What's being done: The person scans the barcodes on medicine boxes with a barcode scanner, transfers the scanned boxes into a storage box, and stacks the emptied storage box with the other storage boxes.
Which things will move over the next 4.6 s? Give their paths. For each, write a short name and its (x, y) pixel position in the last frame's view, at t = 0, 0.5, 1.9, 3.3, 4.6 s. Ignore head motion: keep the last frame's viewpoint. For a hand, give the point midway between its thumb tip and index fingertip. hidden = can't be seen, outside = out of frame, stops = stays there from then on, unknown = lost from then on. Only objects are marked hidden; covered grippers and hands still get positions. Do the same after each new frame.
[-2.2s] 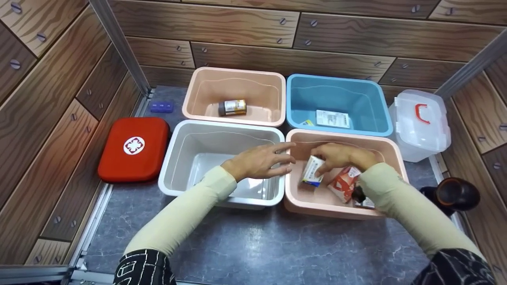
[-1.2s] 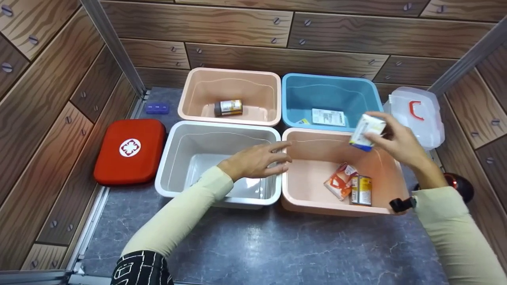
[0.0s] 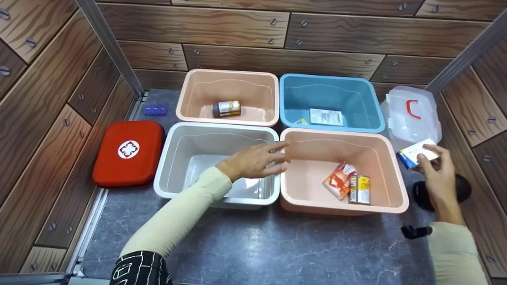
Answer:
white and blue medicine box: (418, 154) (414, 167) (419, 118) (321, 106) (302, 115)
right hand: (423, 154) (418, 167) (424, 120) (329, 107) (339, 161)

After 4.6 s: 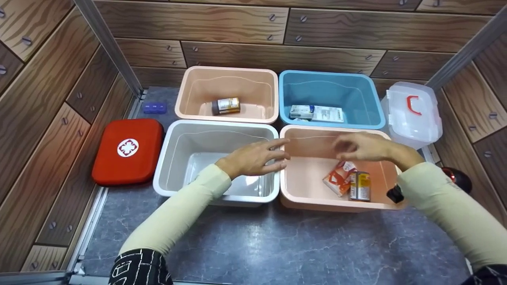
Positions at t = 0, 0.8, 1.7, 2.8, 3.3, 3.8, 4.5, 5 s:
medicine bottle with yellow and white label: (360, 186) (360, 186) (354, 188) (347, 147) (345, 140) (346, 132) (365, 126) (383, 119)
right hand: (339, 158) (356, 185) (355, 192) (349, 149) (347, 138) (352, 133) (369, 126) (388, 119)

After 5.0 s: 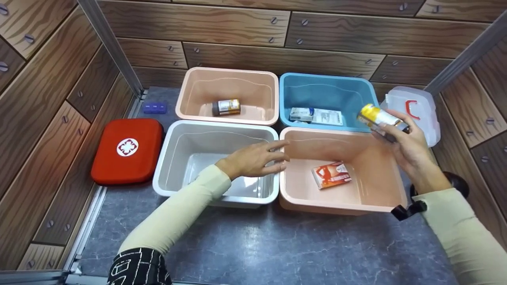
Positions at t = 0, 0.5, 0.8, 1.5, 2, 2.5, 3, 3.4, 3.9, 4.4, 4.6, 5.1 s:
medicine bottle with yellow and white label: (383, 123) (388, 130) (402, 132) (423, 164) (414, 180) (413, 185) (425, 162) (412, 128) (364, 98) (317, 86) (299, 86) (263, 94)
right hand: (387, 122) (403, 127) (409, 135) (431, 167) (422, 181) (421, 186) (429, 165) (415, 134) (368, 105) (322, 93) (305, 92) (270, 97)

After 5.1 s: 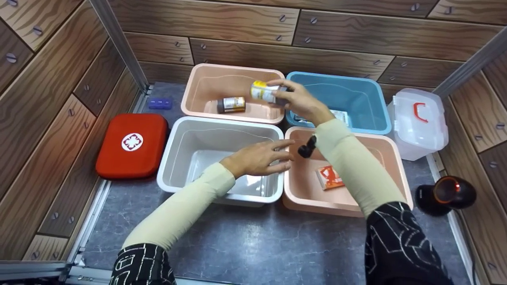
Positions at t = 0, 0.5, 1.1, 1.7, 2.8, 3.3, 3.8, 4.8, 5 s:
medicine bottle with yellow and white label: (269, 93) (258, 105) (234, 114) (234, 114) (234, 114) (234, 114) (234, 114) hidden hidden
red and white medicine box: (332, 177) (332, 177) (332, 177) (332, 177) (335, 177) (338, 152) (369, 142) (389, 141) (388, 144)
right hand: (277, 95) (264, 102) (294, 112) (328, 163) (342, 179) (348, 160) (368, 147) (398, 146) (400, 149)

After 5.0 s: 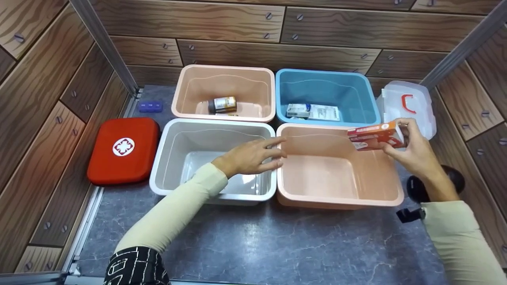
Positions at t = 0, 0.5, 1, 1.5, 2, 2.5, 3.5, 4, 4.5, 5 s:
red and white medicine box: (376, 136) (381, 137) (391, 141) (426, 142) (420, 159) (412, 167) (448, 103) (372, 92) (339, 117) hidden
right hand: (390, 140) (393, 144) (394, 146) (436, 142) (428, 159) (419, 169) (456, 110) (380, 95) (354, 102) (336, 131)

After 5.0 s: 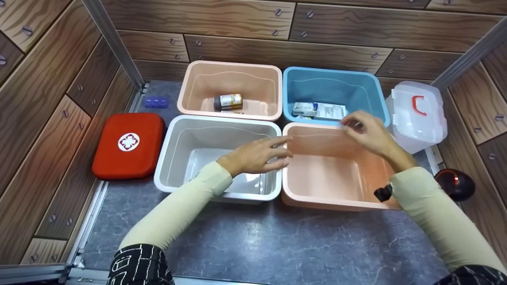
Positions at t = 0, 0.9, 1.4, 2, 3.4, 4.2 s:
pink plastic storage box: (345, 167) (345, 167) (345, 167) (345, 167) (347, 166) (346, 124)
left hand: (296, 164) (296, 163) (295, 163) (296, 163) (299, 134) (281, 83)
right hand: (344, 132) (309, 200) (352, 194) (382, 153) (415, 183) (439, 143)

